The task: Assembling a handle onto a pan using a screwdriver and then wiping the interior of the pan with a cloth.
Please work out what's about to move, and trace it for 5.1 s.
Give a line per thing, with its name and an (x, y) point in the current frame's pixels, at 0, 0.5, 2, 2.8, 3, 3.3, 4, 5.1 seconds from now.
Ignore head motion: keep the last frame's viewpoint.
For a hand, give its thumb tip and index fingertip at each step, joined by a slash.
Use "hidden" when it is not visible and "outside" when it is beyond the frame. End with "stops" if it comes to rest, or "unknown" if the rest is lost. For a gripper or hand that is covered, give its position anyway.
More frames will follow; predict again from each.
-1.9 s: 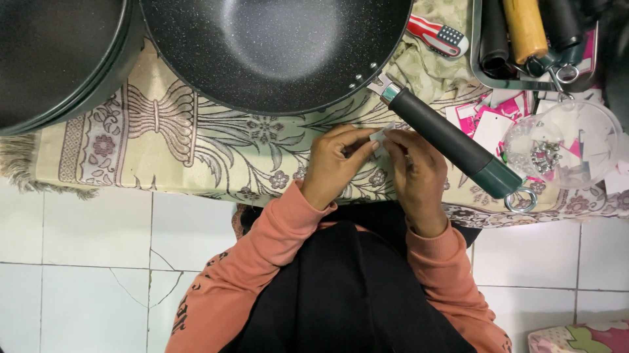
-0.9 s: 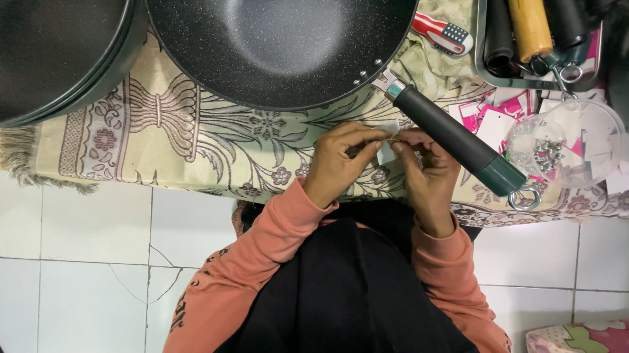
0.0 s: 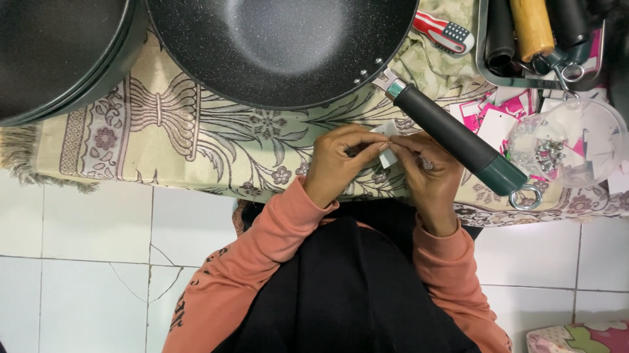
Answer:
left hand: (386, 143)/(389, 138) (386, 144)/(390, 139) (373, 145)/(382, 134) (373, 143)/(382, 132) (378, 142)/(381, 130) (382, 144)/(383, 129) (382, 144)/(384, 129) (369, 137)/(386, 130)

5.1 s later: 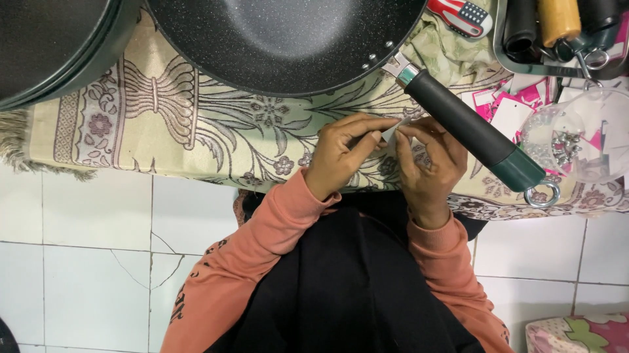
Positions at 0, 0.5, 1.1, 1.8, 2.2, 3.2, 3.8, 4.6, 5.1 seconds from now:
white and pink paper tag: (390, 136) (392, 137) (392, 141) (388, 144) (386, 145) (377, 145) (385, 152) (432, 201) (471, 204)
thin gold chain: hidden (396, 135) (397, 137) (391, 132) (384, 128) (376, 128) (387, 144) (437, 185) (475, 191)
left hand: (377, 128)/(395, 121) (389, 134)/(394, 123) (394, 138)/(395, 131) (389, 132)/(391, 128) (370, 118)/(377, 114) (362, 117)/(368, 112) (389, 146)/(383, 127) (442, 196)/(435, 162) (473, 198)/(465, 171)
right hand: (400, 127)/(402, 125) (397, 131)/(398, 130) (395, 136)/(400, 135) (390, 138)/(401, 130) (391, 139)/(404, 125) (377, 146)/(387, 127) (404, 150)/(402, 145) (441, 191)/(433, 194) (516, 211)/(538, 222)

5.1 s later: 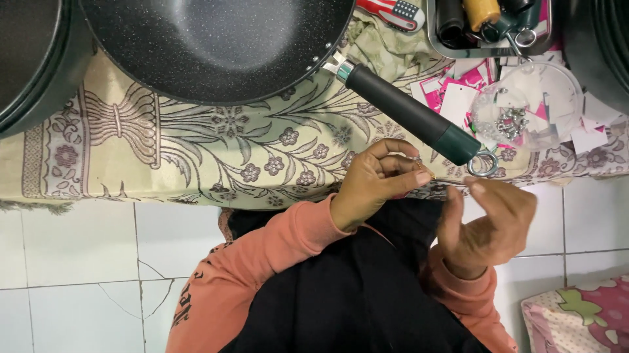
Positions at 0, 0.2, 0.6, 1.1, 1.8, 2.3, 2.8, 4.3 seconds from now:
white and pink paper tag: (425, 184) (424, 189) hidden hidden (429, 212) (419, 219) hidden hidden
thin gold chain: (427, 172) (450, 170) (466, 171) (468, 172) (449, 195) (430, 202) (463, 202) (464, 194)
left hand: (425, 178)/(416, 155) (441, 172)/(433, 157) (468, 172)/(472, 169) (460, 172)/(439, 185) (441, 200)/(447, 178) (428, 211)/(409, 196) (440, 194)/(457, 196) (462, 185)/(485, 173)
right hand: (457, 183)/(475, 190) (494, 176)/(507, 170) (480, 172)/(495, 160) (477, 167)/(479, 157) (448, 193)/(459, 197) (443, 202)/(451, 208) (455, 198)/(474, 206) (466, 192)/(467, 190)

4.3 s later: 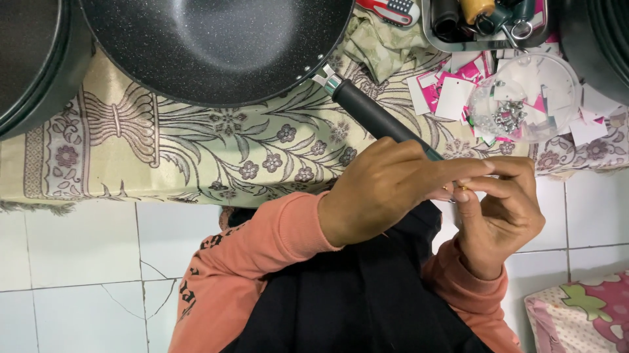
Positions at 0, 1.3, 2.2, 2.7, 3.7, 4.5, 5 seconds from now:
thin gold chain: (459, 185) hidden hidden (459, 202) (457, 196) (452, 193) (449, 195)
left hand: (457, 176)/(479, 163) (477, 194)/(535, 196) (459, 168)/(484, 174) (449, 193)/(461, 183) (445, 190)/(444, 176) (448, 188)/(442, 180) (444, 185)/(441, 179)
right hand: (461, 184)/(463, 181) (477, 187)/(468, 192) (468, 187)/(464, 183) (447, 194)/(451, 191) (459, 193)/(461, 192) (456, 193)/(458, 191) (452, 195)/(451, 194)

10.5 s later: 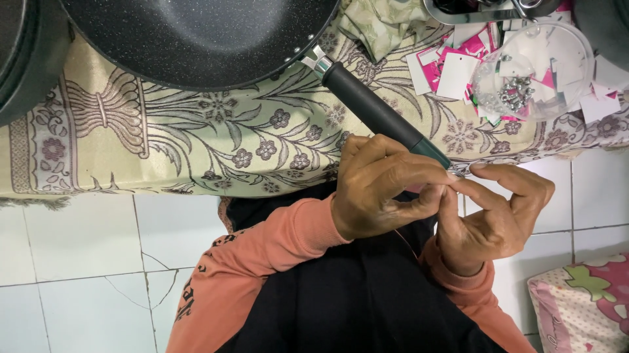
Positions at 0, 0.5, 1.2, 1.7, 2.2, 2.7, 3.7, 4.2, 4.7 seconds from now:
black speckled wok with green-tipped handle: (209, 20) (209, 20) (209, 20) (209, 20) (209, 20) (209, 20) (197, 13) outside outside
thin gold chain: (447, 185) (446, 185) (451, 184) (453, 185) (456, 189) (456, 190) (448, 192) (439, 195) (374, 237)
left hand: (442, 177)/(443, 174) (435, 167)/(448, 169) (443, 168)/(442, 167) (442, 171)/(442, 168) (455, 187)/(448, 166) (450, 181)/(448, 172) (442, 179)/(446, 177) (429, 196)/(426, 196) (366, 237)/(364, 236)
right hand: (450, 178)/(453, 177) (449, 182)/(452, 179) (455, 184)/(459, 179) (460, 183)/(462, 181) (466, 187)/(465, 181) (467, 185)/(462, 182) (460, 188)/(456, 187) (461, 194)/(437, 177) (400, 211)/(372, 151)

